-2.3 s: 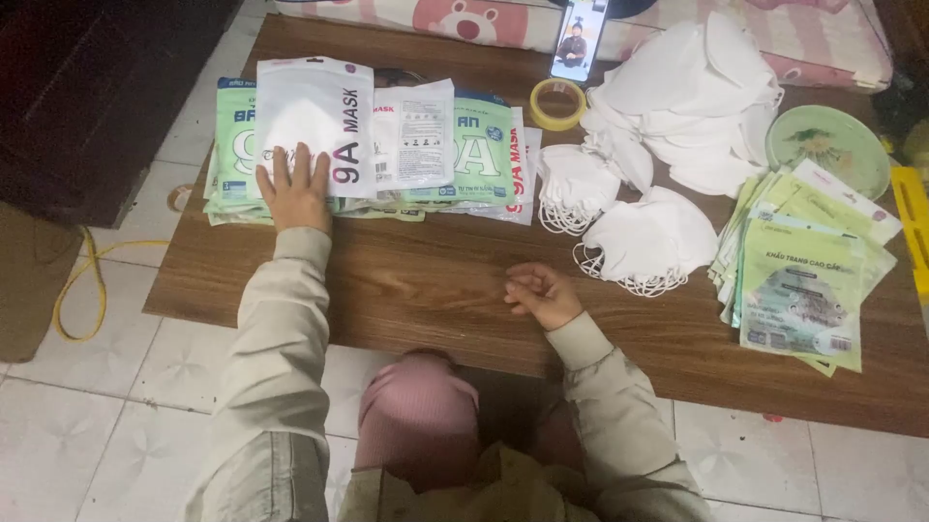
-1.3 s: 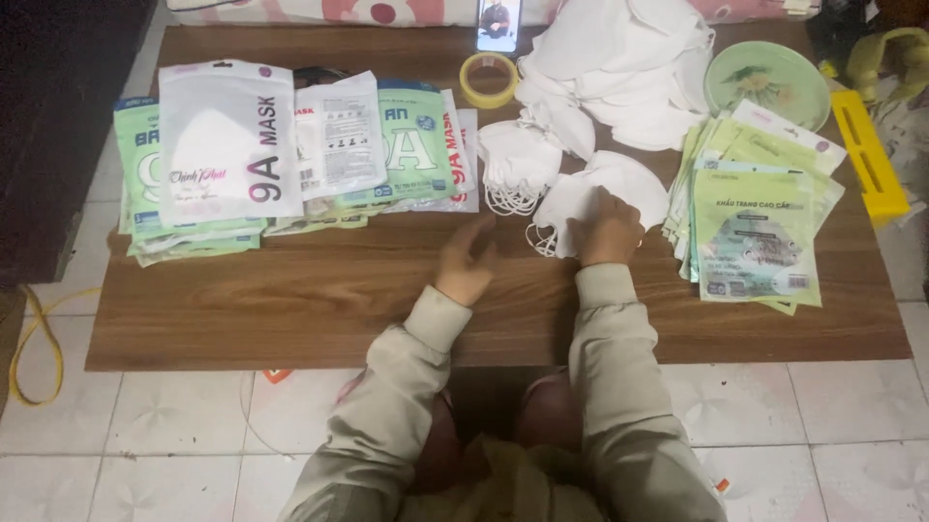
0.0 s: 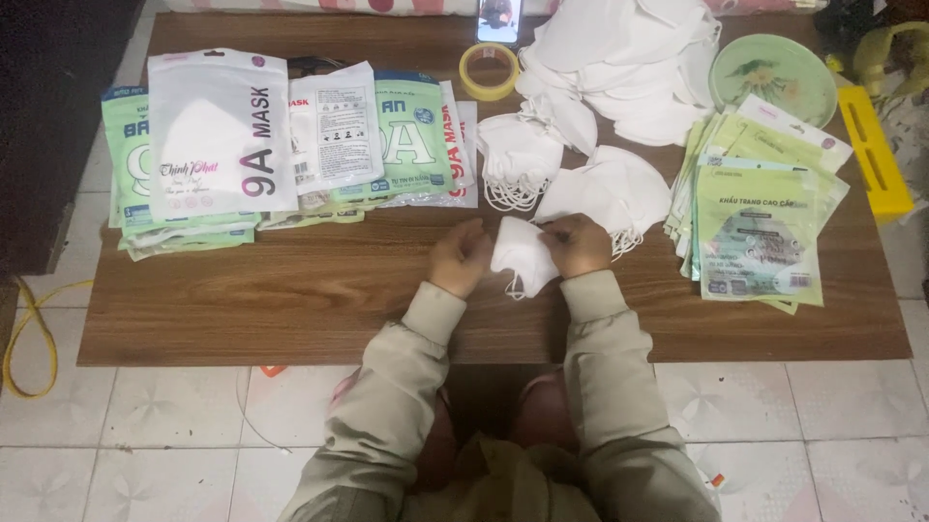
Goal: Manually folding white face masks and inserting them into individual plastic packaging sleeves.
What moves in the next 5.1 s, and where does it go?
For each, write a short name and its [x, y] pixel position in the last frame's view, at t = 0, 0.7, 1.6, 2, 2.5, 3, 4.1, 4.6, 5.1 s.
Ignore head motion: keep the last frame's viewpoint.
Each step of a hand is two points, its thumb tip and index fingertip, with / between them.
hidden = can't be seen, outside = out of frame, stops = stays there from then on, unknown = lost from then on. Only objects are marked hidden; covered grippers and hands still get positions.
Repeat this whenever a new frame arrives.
bunch of folded white masks: [523, 255] [497, 258] [472, 250] [467, 241] [493, 271] [493, 268] [465, 235] [498, 263] [496, 264]
left hand: [488, 238]/[480, 223] [478, 232]/[473, 219] [446, 237]/[445, 214] [449, 229]/[454, 224] [468, 237]/[473, 232] [479, 247]/[476, 220] [437, 223]/[439, 219] [458, 229]/[471, 228] [461, 234]/[472, 231]
right hand: [546, 238]/[546, 231] [518, 244]/[525, 236] [537, 232]/[543, 216] [526, 244]/[531, 236] [504, 252]/[509, 247] [500, 253]/[507, 241] [572, 219]/[580, 196] [519, 239]/[520, 220] [512, 237]/[516, 221]

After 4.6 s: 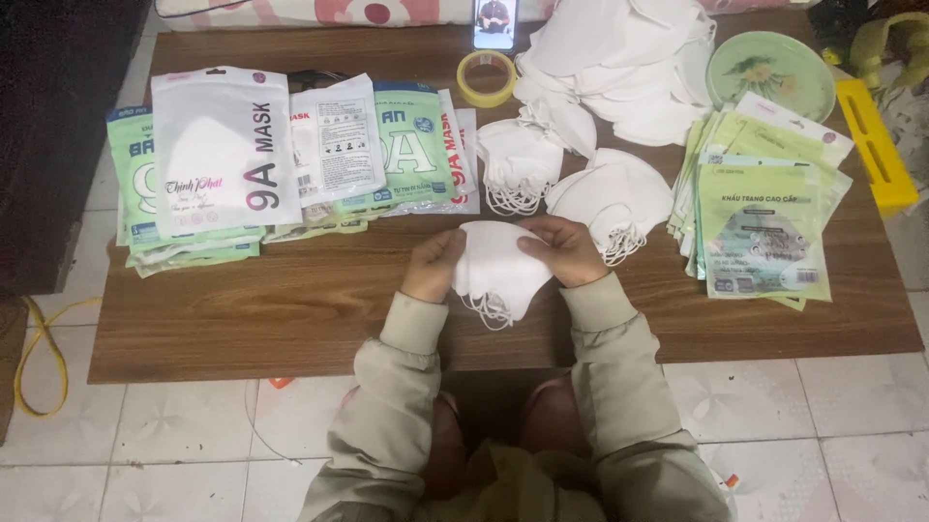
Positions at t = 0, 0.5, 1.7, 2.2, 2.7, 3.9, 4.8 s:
bunch of folded white masks: [498, 267] [496, 268] [495, 269] [484, 240] [471, 232] [484, 253] [491, 270]
small stack of white masks: [610, 202] [610, 202] [610, 202] [583, 207] [583, 213] [598, 217] [598, 217]
left hand: [456, 235]/[470, 233] [460, 240]/[471, 236] [475, 250]/[470, 241] [461, 233]/[462, 222] [445, 227]/[446, 217] [456, 242]/[473, 230] [472, 242]/[472, 240]
right hand: [518, 243]/[518, 224] [510, 241]/[514, 225] [521, 242]/[521, 233] [585, 211]/[582, 160] [607, 199]/[617, 179] [597, 226]/[608, 204] [510, 246]/[511, 238]

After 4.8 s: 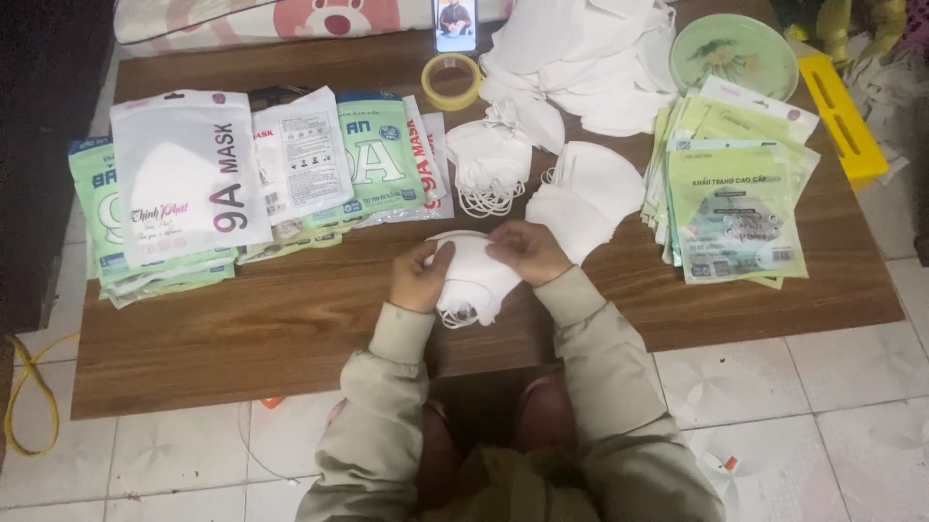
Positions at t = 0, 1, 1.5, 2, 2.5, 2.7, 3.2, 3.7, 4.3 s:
bunch of folded white masks: [472, 276] [463, 261] [456, 256] [480, 270] [474, 269] [468, 265] [467, 264] [458, 261] [479, 277]
left hand: [449, 248]/[450, 246] [442, 241]/[440, 238] [429, 239]/[432, 237] [439, 240]/[450, 241] [442, 241]/[447, 241] [440, 241]/[443, 237] [442, 242]/[446, 240] [436, 239]/[437, 235] [453, 245]/[458, 243]
right hand: [488, 250]/[490, 241] [563, 234]/[585, 202] [570, 198]/[577, 192] [497, 244]/[504, 237] [513, 235]/[514, 225] [569, 224]/[583, 203] [569, 235]/[582, 211] [538, 226]/[543, 215] [492, 249]/[497, 238]

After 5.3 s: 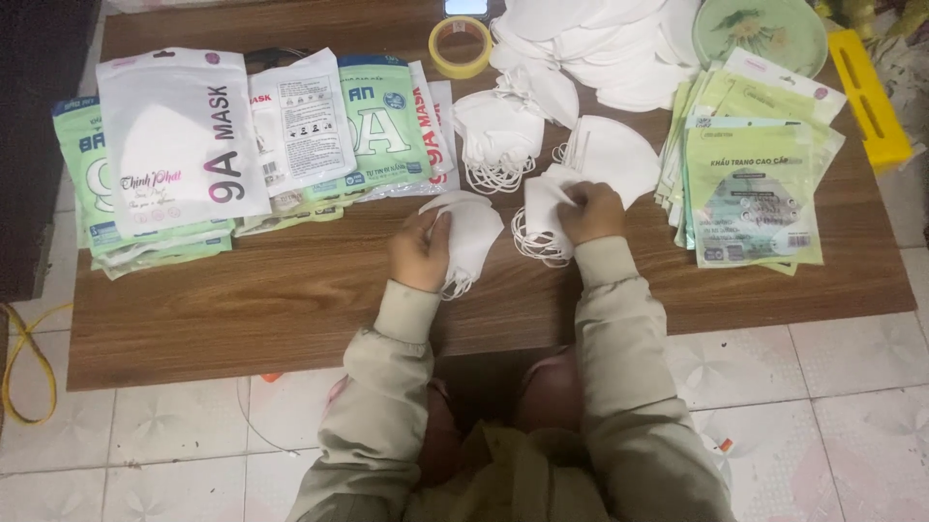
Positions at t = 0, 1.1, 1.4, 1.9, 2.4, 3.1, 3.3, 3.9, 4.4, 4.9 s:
bunch of folded white masks: [469, 236] [477, 257] [478, 258] [471, 244] [462, 215] [483, 256] [484, 255] [477, 250] stops
left hand: [445, 217]/[444, 212] [443, 217]/[455, 218] [467, 230]/[463, 223] [435, 219]/[436, 200] [431, 214]/[425, 195] [475, 234]/[468, 230] [462, 229]/[464, 229] [451, 223]/[453, 222] stops
right hand: [564, 205]/[568, 194] [489, 245]/[496, 232] [485, 244]/[492, 230] [565, 218]/[588, 191] [567, 204]/[579, 194] [489, 259]/[495, 236] [494, 242]/[501, 230] [568, 215]/[585, 188] [568, 219]/[575, 201] [564, 218]/[571, 197]

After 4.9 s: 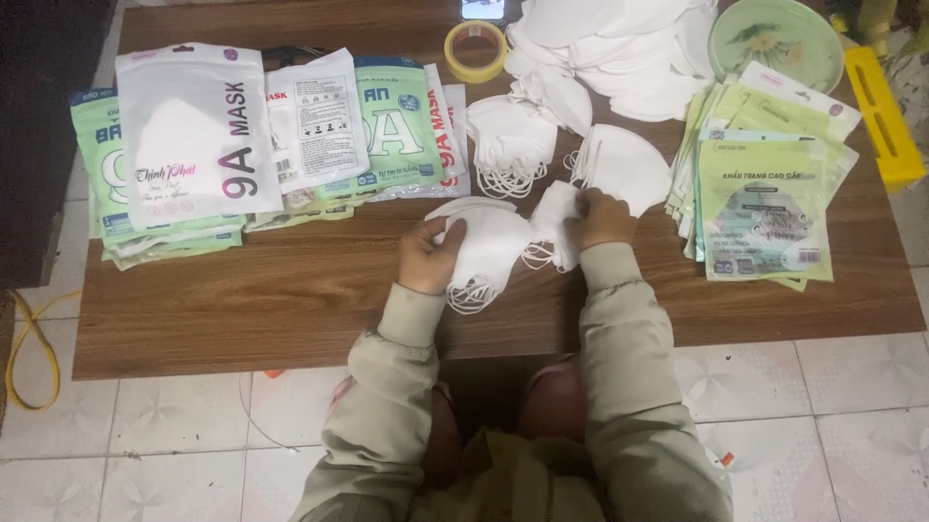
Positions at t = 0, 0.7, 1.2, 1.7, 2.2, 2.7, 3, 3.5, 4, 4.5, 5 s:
bunch of folded white masks: [486, 249] [472, 239] [497, 261] [495, 263] [478, 251] [475, 250] [470, 244] [491, 271] [489, 258] [493, 255] [496, 261]
small stack of white masks: [555, 225] [570, 212] [570, 212] [570, 212] [570, 212] [570, 212] [570, 212] [570, 212] [561, 218] [599, 188] hidden
left hand: [458, 225]/[463, 227] [451, 217]/[450, 216] [465, 229]/[468, 232] [469, 230]/[474, 232] [459, 227]/[461, 229] [457, 225]/[457, 227] [449, 219]/[450, 220] [475, 234]/[473, 238] [464, 231]/[467, 229] [473, 223]/[472, 223] [468, 220]/[473, 219]
right hand: [572, 222]/[579, 202] [569, 192]/[578, 186] [509, 237]/[514, 230] [513, 228]/[516, 219] [556, 218]/[585, 186] [572, 205]/[579, 197] [545, 220]/[550, 212] [489, 253]/[495, 244] [563, 219]/[589, 195] [614, 176]/[620, 173] [514, 234]/[515, 226]

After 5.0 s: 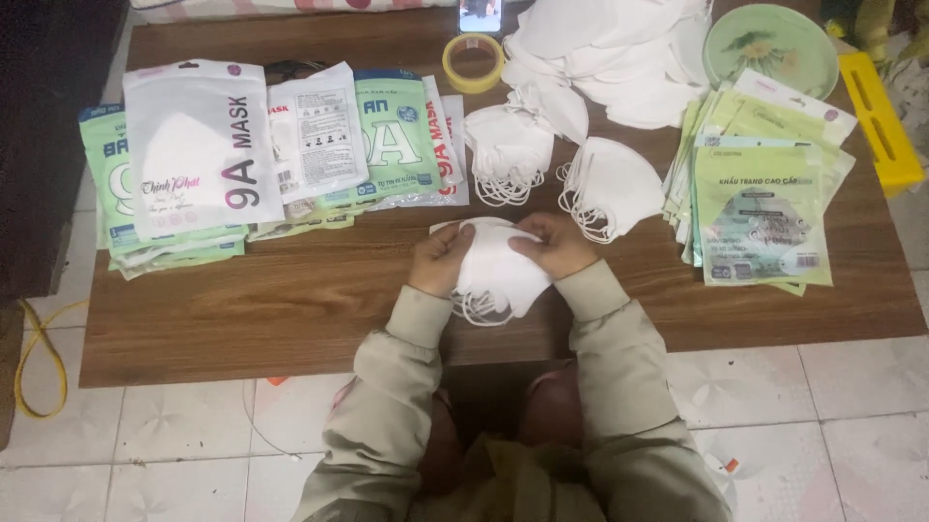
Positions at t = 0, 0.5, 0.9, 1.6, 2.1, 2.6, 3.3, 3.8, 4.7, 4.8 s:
bunch of folded white masks: [496, 268] [454, 239] [409, 219] [469, 250] [465, 252] [486, 265] [483, 260] [481, 260] [493, 271] [492, 274]
small stack of white masks: hidden [477, 276] [462, 274] [558, 219] stops
left hand: [468, 228]/[473, 228] [415, 220]/[408, 203] [382, 214]/[369, 190] [445, 237]/[450, 217] [454, 228]/[454, 219] [467, 236]/[465, 236] [462, 234]/[466, 235] [456, 233]/[461, 233] [470, 232]/[475, 236] [475, 236]/[478, 237]
right hand: [513, 241]/[515, 233] [497, 234]/[510, 218] [474, 275]/[487, 251] [592, 222]/[608, 201] [575, 209]/[595, 199] [520, 234]/[523, 218] [576, 223]/[601, 187] [596, 200]/[601, 195] [506, 239]/[510, 231] [502, 240]/[507, 232]

